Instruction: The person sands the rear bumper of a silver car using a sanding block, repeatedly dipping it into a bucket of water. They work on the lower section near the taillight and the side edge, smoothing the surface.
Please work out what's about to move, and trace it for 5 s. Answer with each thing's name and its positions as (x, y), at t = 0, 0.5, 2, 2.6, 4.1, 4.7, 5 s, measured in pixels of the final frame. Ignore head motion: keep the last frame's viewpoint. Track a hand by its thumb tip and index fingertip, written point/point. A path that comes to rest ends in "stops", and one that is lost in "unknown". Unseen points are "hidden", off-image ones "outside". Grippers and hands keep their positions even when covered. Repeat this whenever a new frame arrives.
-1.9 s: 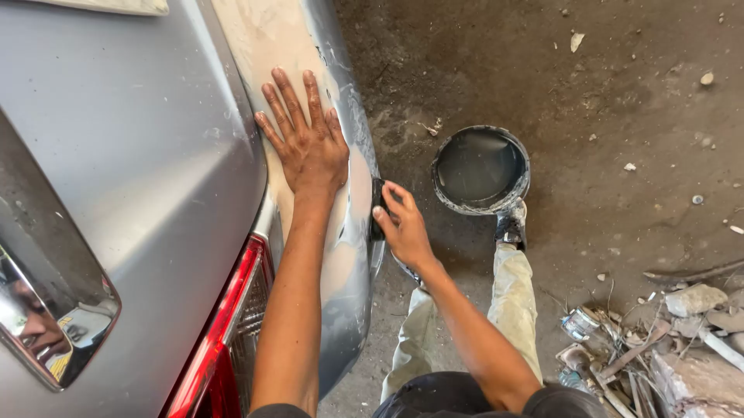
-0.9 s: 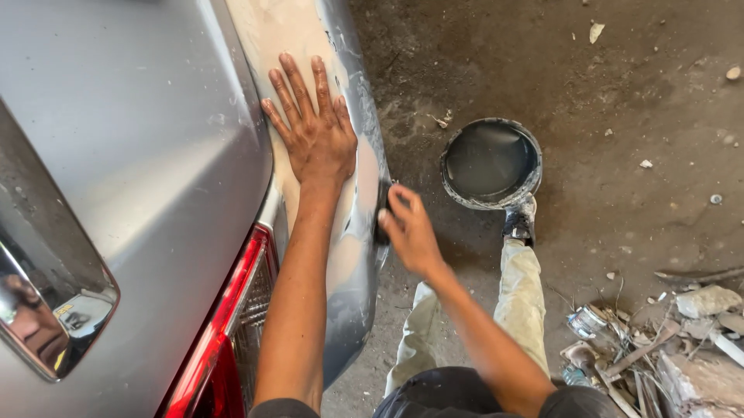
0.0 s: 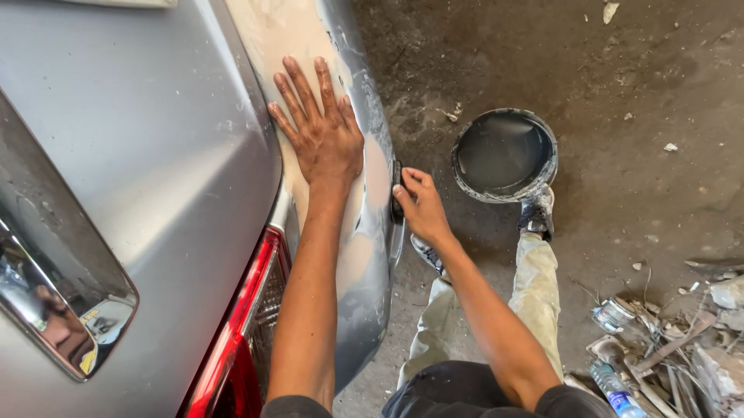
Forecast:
black sandpaper sanding pad: (396, 189) (389, 238) (394, 219) (426, 257) hidden (531, 176) (521, 188)
gray rectangular sanding block: hidden hidden hidden (441, 171) hidden (506, 164) (496, 182)
left hand: (343, 99)/(318, 58) (342, 98)/(319, 57) (341, 99)/(318, 59) (340, 95)/(315, 55) (498, 152)/(489, 148) (493, 175)/(493, 166) (486, 182)/(484, 161)
right hand: (397, 194)/(402, 176) (390, 240)/(394, 215) (402, 229)/(409, 194) (425, 262)/(425, 229) (506, 172)/(521, 163) (519, 185)/(530, 171) (515, 204)/(517, 171)

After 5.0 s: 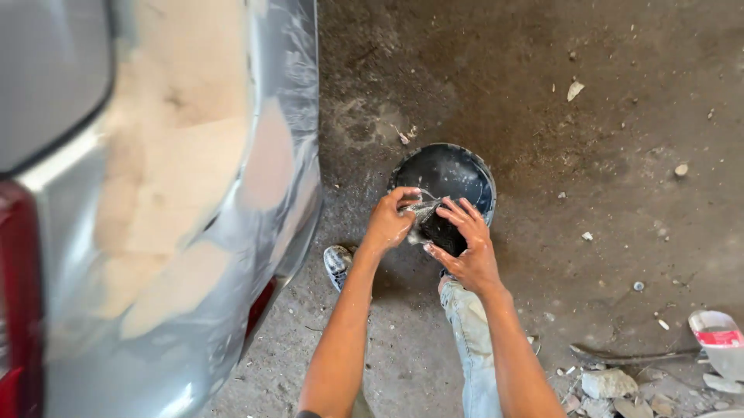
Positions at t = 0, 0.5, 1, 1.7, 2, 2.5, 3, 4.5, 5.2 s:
black sandpaper sanding pad: (443, 230) (491, 220) (518, 241) (492, 239) (391, 259) (294, 202) (267, 240) (280, 216) (263, 233)
gray rectangular sanding block: (420, 215) (476, 229) hidden hidden hidden hidden hidden hidden hidden
left hand: (409, 212)/(414, 188) (473, 212)/(463, 185) (494, 233)/(487, 209) (471, 241)/(459, 203) (367, 263)/(371, 238) (284, 57)/outside (281, 40)/outside (282, 43)/outside (280, 42)/outside
right hand: (431, 246)/(444, 208) (509, 227)/(487, 193) (577, 253)/(524, 184) (514, 230)/(490, 193) (389, 268)/(397, 238) (284, 215)/(302, 184) (256, 262)/(277, 226) (274, 235)/(291, 196) (255, 263)/(273, 220)

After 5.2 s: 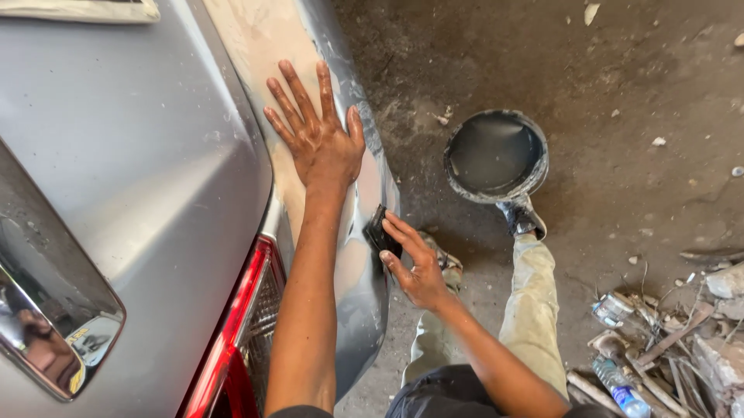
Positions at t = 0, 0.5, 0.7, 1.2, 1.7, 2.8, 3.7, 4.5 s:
black sandpaper sanding pad: (380, 233) (390, 184) (385, 226) (386, 187) (385, 224) (382, 184) (382, 180) (388, 180)
right hand: (382, 254)/(384, 222) (388, 197)/(391, 167) (386, 243)/(389, 212) (384, 195)/(390, 165) (386, 237)/(389, 208) (378, 203)/(380, 179) (380, 192)/(382, 168) (384, 189)/(388, 163)

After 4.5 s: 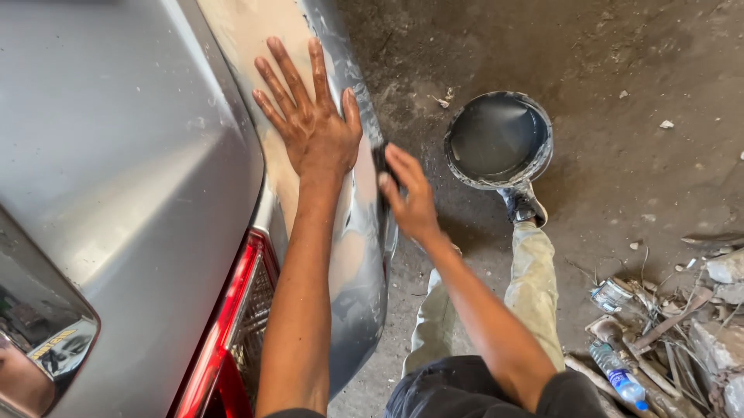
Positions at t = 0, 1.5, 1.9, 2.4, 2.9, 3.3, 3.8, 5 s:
black sandpaper sanding pad: (386, 170) (386, 196) (386, 157) (380, 224) (376, 146) (375, 149) (381, 228) (379, 174)
left hand: (349, 86)/(310, 36) (348, 90)/(309, 39) (348, 89)/(312, 36) (347, 87)/(313, 40) (328, 74)/(318, 38) (327, 75)/(316, 37) (326, 72)/(315, 33) (330, 77)/(318, 42)
right hand: (382, 179)/(387, 152) (384, 211)/(386, 182) (385, 174)/(389, 145) (383, 236)/(385, 204) (375, 176)/(377, 144) (373, 168)/(377, 135) (382, 222)/(386, 190) (379, 179)/(383, 150)

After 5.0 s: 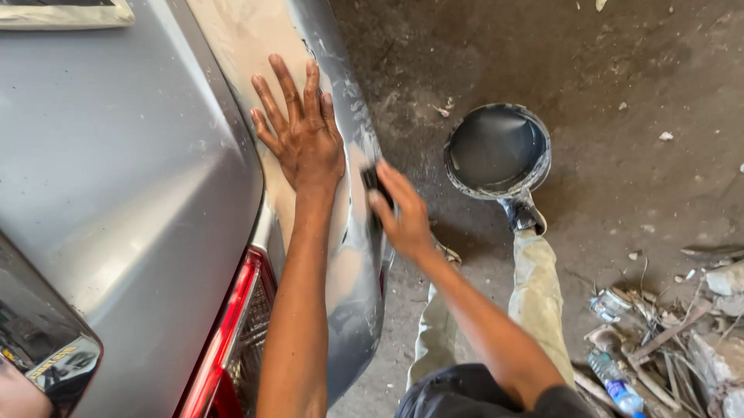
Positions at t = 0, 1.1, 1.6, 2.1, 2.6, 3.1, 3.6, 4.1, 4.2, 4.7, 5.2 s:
black sandpaper sanding pad: (375, 192) (366, 170) (371, 178) (375, 183) (373, 227) (382, 189) (380, 224) (381, 191) (383, 163) (401, 147) (502, 133)
left hand: (328, 100)/(316, 65) (326, 97)/(317, 60) (327, 98)/(318, 62) (326, 99)/(316, 61) (326, 95)/(316, 58) (327, 96)/(318, 59) (324, 93)/(317, 56) (325, 95)/(315, 57) (326, 94)/(316, 56) (323, 90)/(311, 56) (306, 105)/(294, 79)
right hand: (375, 197)/(380, 169) (368, 178)/(373, 148) (373, 180)/(379, 151) (374, 199)/(376, 165) (375, 239)/(376, 208) (382, 196)/(386, 168) (382, 233)/(385, 203) (381, 200)/(385, 171) (381, 171)/(385, 143) (406, 150)/(401, 122) (492, 153)/(495, 131)

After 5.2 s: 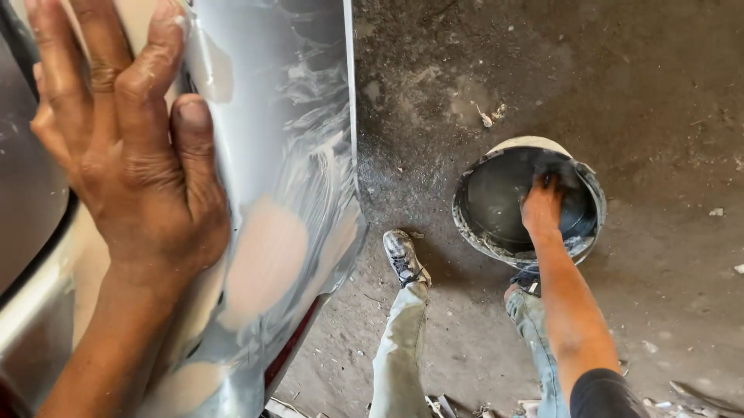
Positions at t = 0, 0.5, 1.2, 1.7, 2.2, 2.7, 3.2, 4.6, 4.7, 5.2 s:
black sandpaper sanding pad: (549, 176) (436, 249) (305, 274) (299, 250) (250, 367) (297, 222) (259, 337) (292, 335) (315, 288) (294, 328)
left hand: (188, 96)/(182, 27) (227, 99)/(211, 17) (241, 106)/(234, 20) (234, 97)/(223, 11) (235, 105)/(227, 23) (234, 101)/(233, 25) (216, 77)/outside (227, 87)/(217, 8) (234, 90)/(225, 11) (236, 90)/(231, 14)
right hand: (524, 194)/(541, 170) (423, 260)/(443, 226) (302, 284)/(319, 249) (298, 267)/(318, 226) (260, 366)/(285, 321) (291, 248)/(320, 199) (256, 357)/(283, 309) (295, 322)/(306, 292) (301, 310)/(310, 282) (293, 327)/(308, 300)

